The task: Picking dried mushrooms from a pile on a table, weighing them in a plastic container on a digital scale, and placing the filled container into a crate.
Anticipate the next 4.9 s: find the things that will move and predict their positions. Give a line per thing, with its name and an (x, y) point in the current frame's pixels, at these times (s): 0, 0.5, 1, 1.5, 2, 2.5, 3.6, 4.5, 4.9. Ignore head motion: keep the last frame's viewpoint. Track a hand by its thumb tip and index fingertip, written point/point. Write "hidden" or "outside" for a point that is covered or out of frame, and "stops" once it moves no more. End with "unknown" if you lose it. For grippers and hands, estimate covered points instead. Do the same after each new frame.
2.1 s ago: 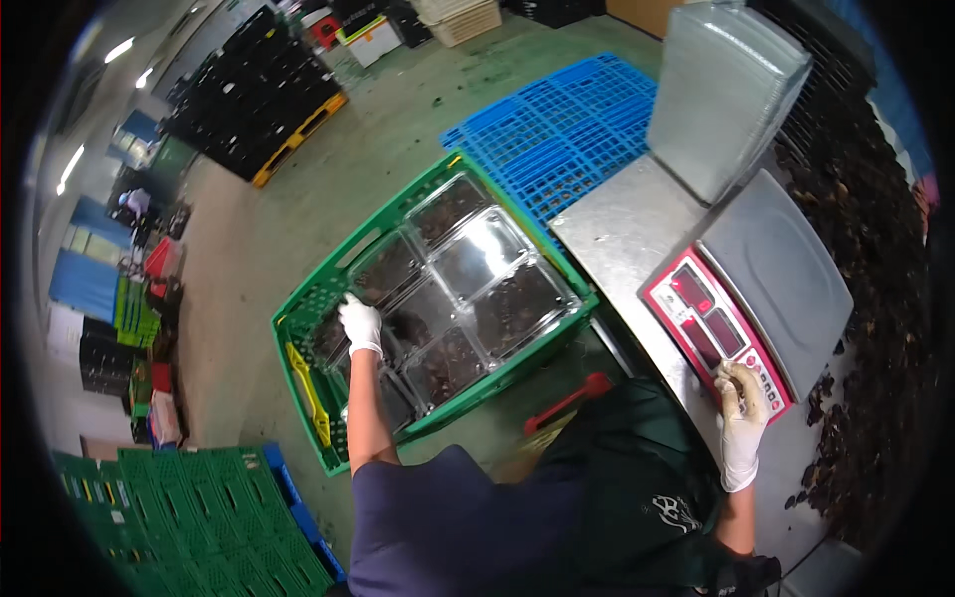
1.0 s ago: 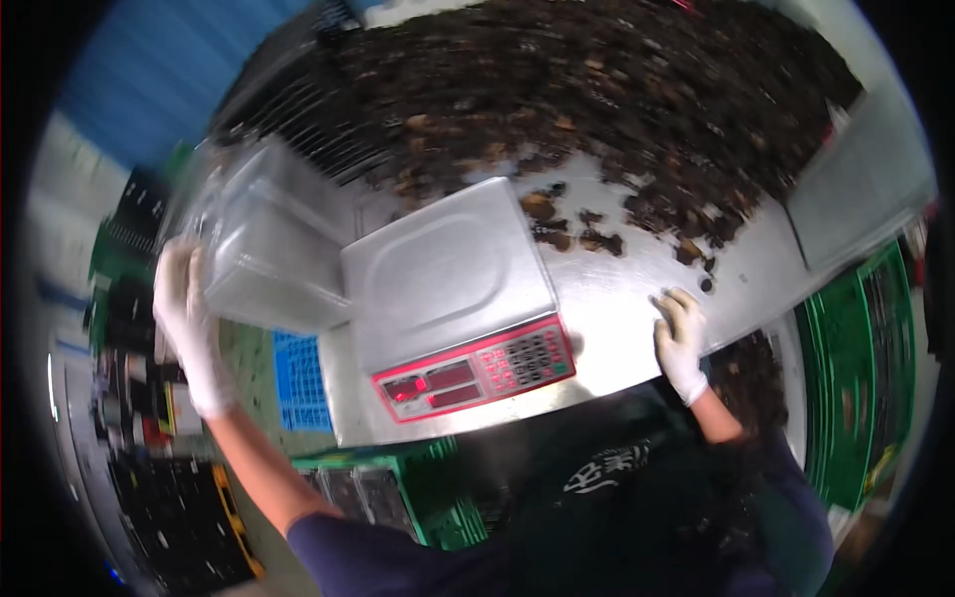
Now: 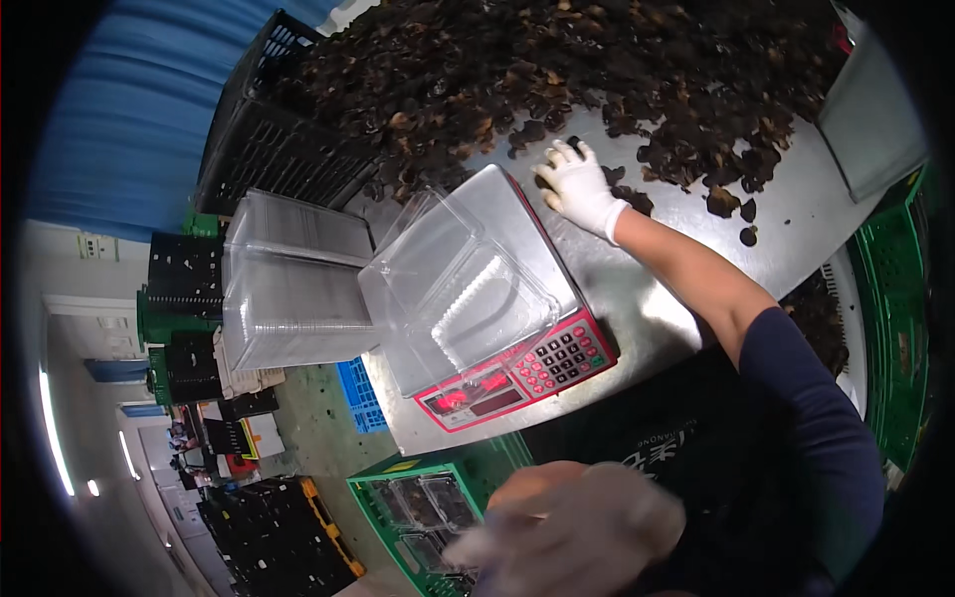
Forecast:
left hand: (475, 457)/(418, 517) (680, 329)/(636, 278) (684, 312)/(624, 271) (680, 310)/(621, 272) (676, 308)/(608, 278) (682, 307)/(619, 271) (689, 305)/(622, 274) (681, 308)/(613, 274) (678, 307)/(615, 271)
right hand: (546, 194)/(539, 171) (733, 230)/(732, 196) (659, 253)/(650, 226) (622, 213)/(612, 184) (654, 256)/(638, 223) (682, 270)/(672, 229) (603, 246)/(602, 234) (667, 251)/(649, 241) (670, 251)/(659, 239)

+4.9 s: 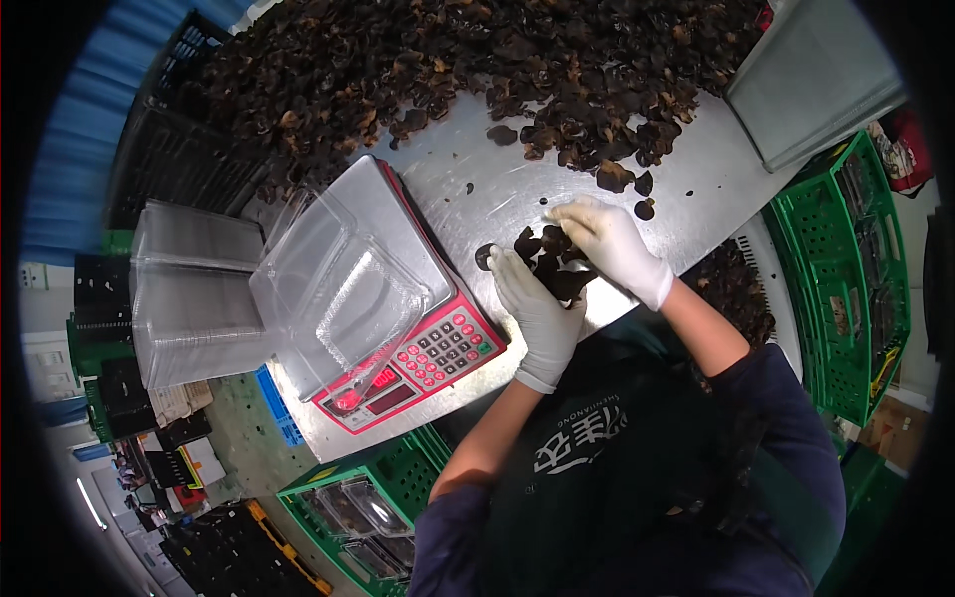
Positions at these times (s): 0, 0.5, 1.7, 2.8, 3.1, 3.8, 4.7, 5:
handful of dried mushrooms: (555, 264) (555, 261) (564, 266) (572, 263) (574, 259) stops
left hand: (579, 285)/(507, 251) (578, 285)/(512, 249) (585, 291)/(544, 238) (591, 291)/(548, 235) (589, 282)/(550, 235) (596, 288)/(550, 234) (598, 282)/(549, 231) (603, 290)/(554, 236)
right hand: (565, 227)/(552, 215) (566, 216)/(540, 208) (581, 243)/(578, 223) (631, 242)/(625, 238) (632, 223)/(629, 224) (600, 185)/(591, 149) (600, 180)/(605, 181) (751, 267)/(754, 263)

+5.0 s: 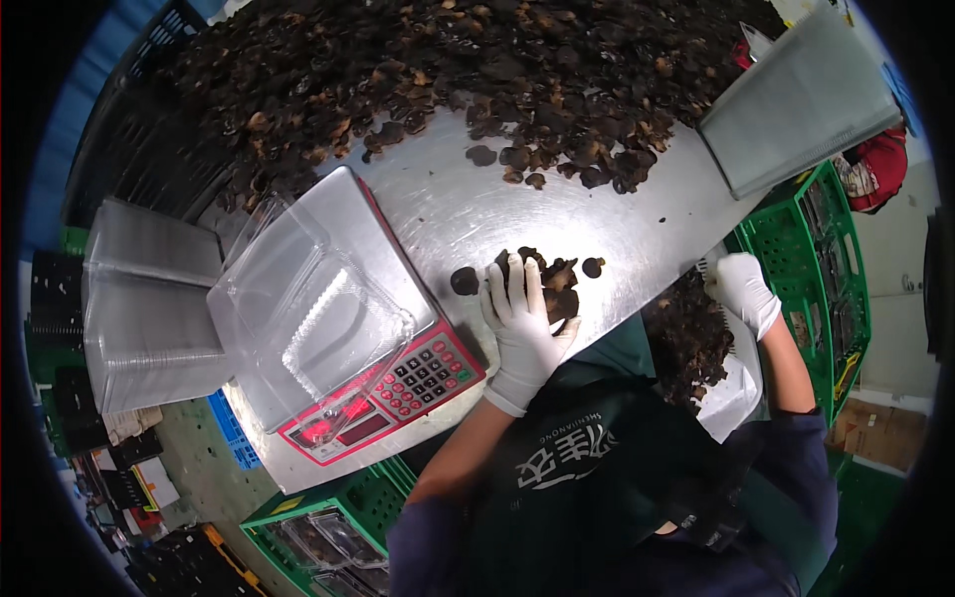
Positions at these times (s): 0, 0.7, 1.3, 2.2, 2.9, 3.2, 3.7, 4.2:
handful of dried mushrooms: (552, 284) (545, 287) (547, 284) (544, 279) (527, 286) (525, 277) (529, 272) (534, 232)
left hand: (573, 314)/(528, 261) (568, 314)/(516, 261) (569, 309)/(517, 257) (562, 307)/(509, 256) (556, 337)/(474, 294) (544, 307)/(455, 260) (547, 315)/(497, 230) (542, 251)/(536, 208)
right hand: (714, 288)/(717, 283) (574, 235)/(561, 221) (534, 188)/(525, 166) (535, 177)/(534, 174) (604, 276)/(602, 219) (537, 222)/(532, 194) (572, 315)/(554, 222) (553, 255)/(546, 216)

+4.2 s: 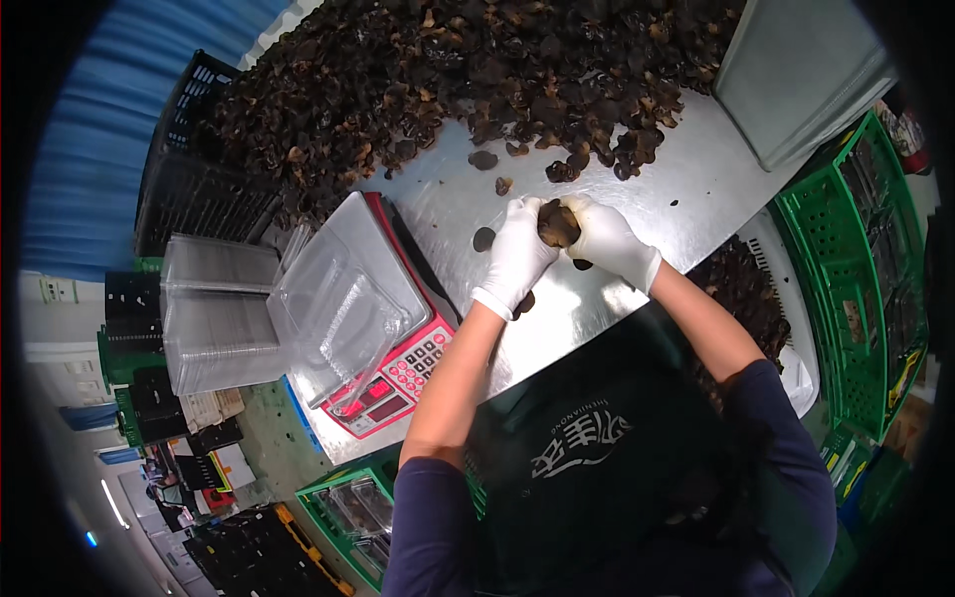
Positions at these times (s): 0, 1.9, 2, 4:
handful of dried mushrooms: (557, 225) (346, 338) stops
left hand: (555, 245)/(546, 203) (588, 301)/(540, 250) (588, 301)/(539, 250) (575, 287)/(526, 240)
right hand: (567, 248)/(560, 210) (572, 222)/(561, 210) (565, 230)/(554, 219) (799, 282)/(797, 275)

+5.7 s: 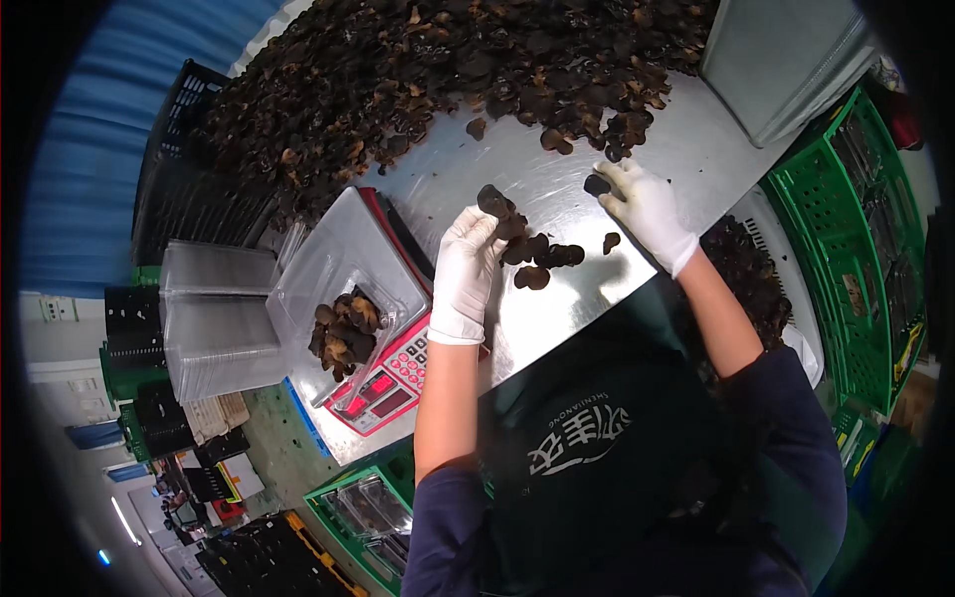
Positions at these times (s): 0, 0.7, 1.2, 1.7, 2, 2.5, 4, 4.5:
small handful of dried mushrooms: (534, 251) (557, 255) (544, 256) (559, 250) (424, 281) (339, 337) stops
dark dried mushroom piece: (597, 185) (679, 200) hidden hidden hidden hidden hidden hidden
left hand: (491, 216)/(497, 209) (567, 260)/(533, 202) (526, 284)/(522, 197) (540, 250)/(544, 237) (425, 297)/(401, 261) (361, 342)/(307, 322) (385, 359)/(377, 342) (512, 347)/(499, 305)
right hand: (610, 192)/(603, 175) (673, 216)/(673, 202) (573, 291)/(563, 233) (562, 261)/(549, 225) (445, 285)/(396, 260) (473, 214)/(455, 187) (515, 292)/(494, 248) (669, 249)/(689, 206)

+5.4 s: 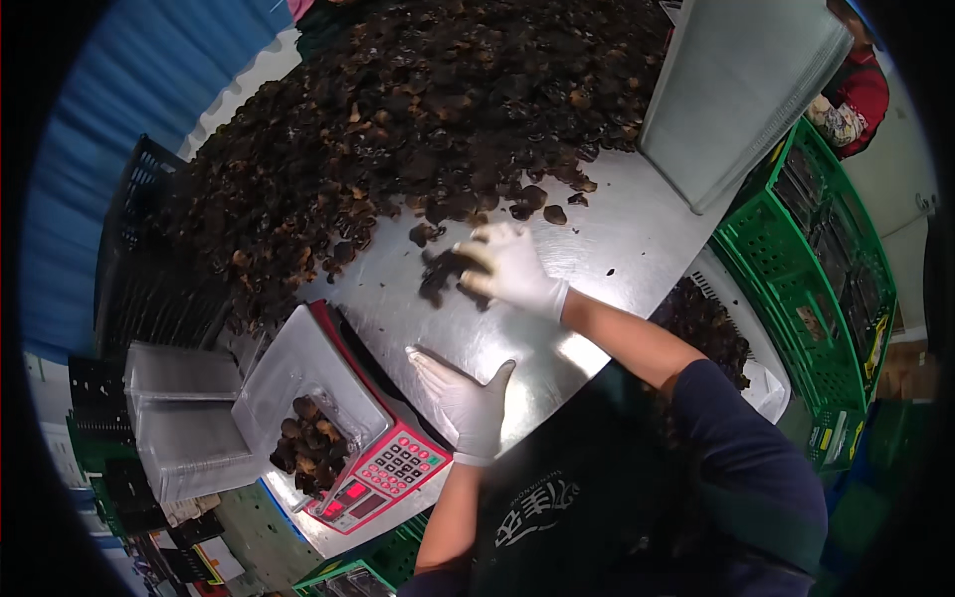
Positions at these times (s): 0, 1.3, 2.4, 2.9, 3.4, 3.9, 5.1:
loose heap of dried mushrooms: (452, 273) (446, 297) (443, 293) (438, 304) (450, 302) stops
left hand: (509, 366)/(416, 350) (524, 359)/(427, 338) (532, 372)/(461, 342) (513, 391)/(445, 371) (500, 392)/(444, 374) (470, 371)/(459, 360) (470, 349)/(463, 329)
right hand: (468, 276)/(465, 242) (444, 265)/(421, 221) (544, 313)/(549, 278) (503, 295)/(494, 279) (573, 320)/(578, 287) (570, 322)/(567, 295) (519, 324)/(513, 301)

